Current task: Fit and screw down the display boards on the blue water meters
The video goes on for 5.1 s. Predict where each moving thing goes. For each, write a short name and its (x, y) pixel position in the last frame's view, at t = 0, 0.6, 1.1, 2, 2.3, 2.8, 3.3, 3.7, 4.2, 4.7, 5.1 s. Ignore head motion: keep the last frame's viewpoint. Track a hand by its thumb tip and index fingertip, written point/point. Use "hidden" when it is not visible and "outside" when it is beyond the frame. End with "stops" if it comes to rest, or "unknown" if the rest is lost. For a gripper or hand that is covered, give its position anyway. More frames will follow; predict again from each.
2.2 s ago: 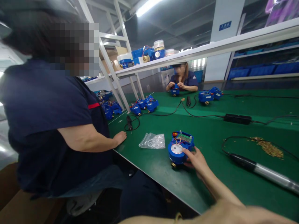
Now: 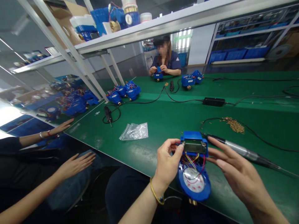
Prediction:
LCD display board in blue holder: (194, 144) (195, 137) (195, 138) (200, 141) (202, 142) (205, 143) (205, 144) (204, 144) (202, 144) (202, 145) (201, 147)
left hand: (182, 144)/(182, 143) (182, 152)/(184, 156) (187, 150)/(188, 158) (189, 150)/(186, 154) (193, 149)/(190, 156) (198, 151)/(192, 158) (195, 153)/(192, 160) (198, 156)/(195, 163) (197, 158)/(192, 162) (194, 156)/(192, 162) (194, 156)/(190, 161)
right hand: (212, 158)/(207, 140) (199, 148)/(200, 143) (203, 152)/(202, 148) (206, 153)/(208, 149) (207, 155)/(209, 151) (207, 156)/(211, 150) (206, 156)/(211, 150) (205, 156)/(209, 150) (205, 156)/(208, 148) (205, 156)/(208, 150) (205, 153)/(208, 148)

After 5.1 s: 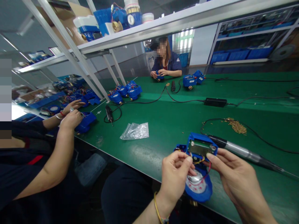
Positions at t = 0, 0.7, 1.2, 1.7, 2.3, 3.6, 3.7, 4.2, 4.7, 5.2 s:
LCD display board in blue holder: (202, 147) (201, 149) (196, 151) (191, 142) (189, 140) (186, 142) stops
left hand: (195, 157)/(191, 161) (190, 157)/(187, 153) (195, 164)/(192, 140) (189, 154)/(189, 139) (186, 153)/(188, 140) (186, 153)/(181, 139) (185, 153)/(182, 140) (185, 152)/(180, 139) stops
right hand: (206, 154)/(209, 149) (205, 154)/(202, 149) (203, 152)/(196, 145) (202, 158)/(197, 156) (196, 151)/(195, 155) (194, 153)/(195, 155) (193, 153)/(194, 155) (193, 152)/(194, 155) (193, 153)/(193, 153) (193, 153)/(194, 152)

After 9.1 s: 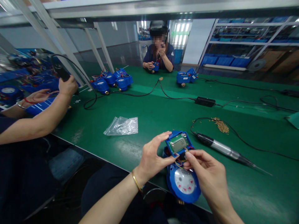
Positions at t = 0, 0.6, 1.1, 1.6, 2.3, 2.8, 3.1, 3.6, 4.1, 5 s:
LCD display board in blue holder: (178, 144) (179, 144) (177, 144) (181, 145) (180, 149) (180, 148) (179, 149) (180, 153) (181, 152) (180, 148)
left hand: (177, 156)/(171, 137) (178, 156)/(171, 137) (179, 155)/(170, 139) (181, 159)/(172, 140) (185, 163)/(179, 144) (190, 163)/(182, 144) (190, 165)/(181, 141) (190, 166)/(185, 141) (191, 167)/(184, 141) (192, 160)/(181, 141)
right hand: (185, 154)/(186, 154) (186, 153)/(185, 156) (183, 154)/(182, 155) (182, 154)/(180, 154) (181, 158)/(181, 160) (179, 159)/(179, 159) (197, 164)/(202, 159) (197, 155)/(200, 163) (196, 155)/(198, 162) (181, 168)/(181, 157)

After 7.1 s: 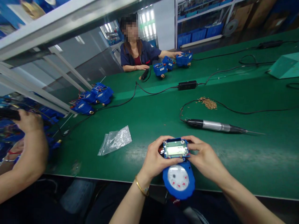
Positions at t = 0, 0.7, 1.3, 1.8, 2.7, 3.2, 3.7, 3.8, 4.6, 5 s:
left hand: (185, 162)/(175, 141) (184, 160)/(174, 139) (185, 162)/(174, 141) (184, 162)/(175, 141) (186, 163)/(176, 140) (180, 166)/(176, 142) (180, 164)/(174, 141) (179, 163)/(174, 140) stops
right hand: (181, 153)/(176, 154) (178, 163)/(177, 160) (183, 152)/(175, 153) (188, 152)/(187, 156) (190, 157)/(185, 144) (190, 156)/(184, 139) (176, 158)/(179, 139) (175, 157)/(178, 139) (181, 159)/(184, 130) (182, 158)/(188, 132)

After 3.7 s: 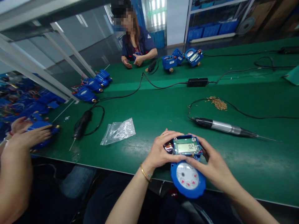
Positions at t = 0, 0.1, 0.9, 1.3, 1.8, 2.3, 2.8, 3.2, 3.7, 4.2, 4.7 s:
LCD display board in blue holder: (187, 146) (187, 146) (187, 146) (190, 146) (191, 149) (193, 149) (192, 149) (191, 148) (192, 149) (191, 150) (190, 153)
left hand: (190, 161)/(184, 137) (189, 160)/(185, 137) (188, 160)/(184, 134) (187, 157)/(186, 138) (186, 152)/(184, 140) (173, 157)/(172, 147) (191, 166)/(181, 156) (186, 160)/(183, 153) (179, 156)/(181, 153) (181, 156)/(182, 151) (182, 158)/(182, 152)
right hand: (185, 155)/(188, 135) (184, 154)/(188, 135) (190, 156)/(197, 127) (191, 155)/(200, 129) (190, 158)/(193, 134) (192, 158)/(195, 135) (192, 159)/(194, 136) (191, 160)/(195, 136) (190, 160)/(195, 135) (189, 162)/(193, 138) (181, 158)/(188, 138)

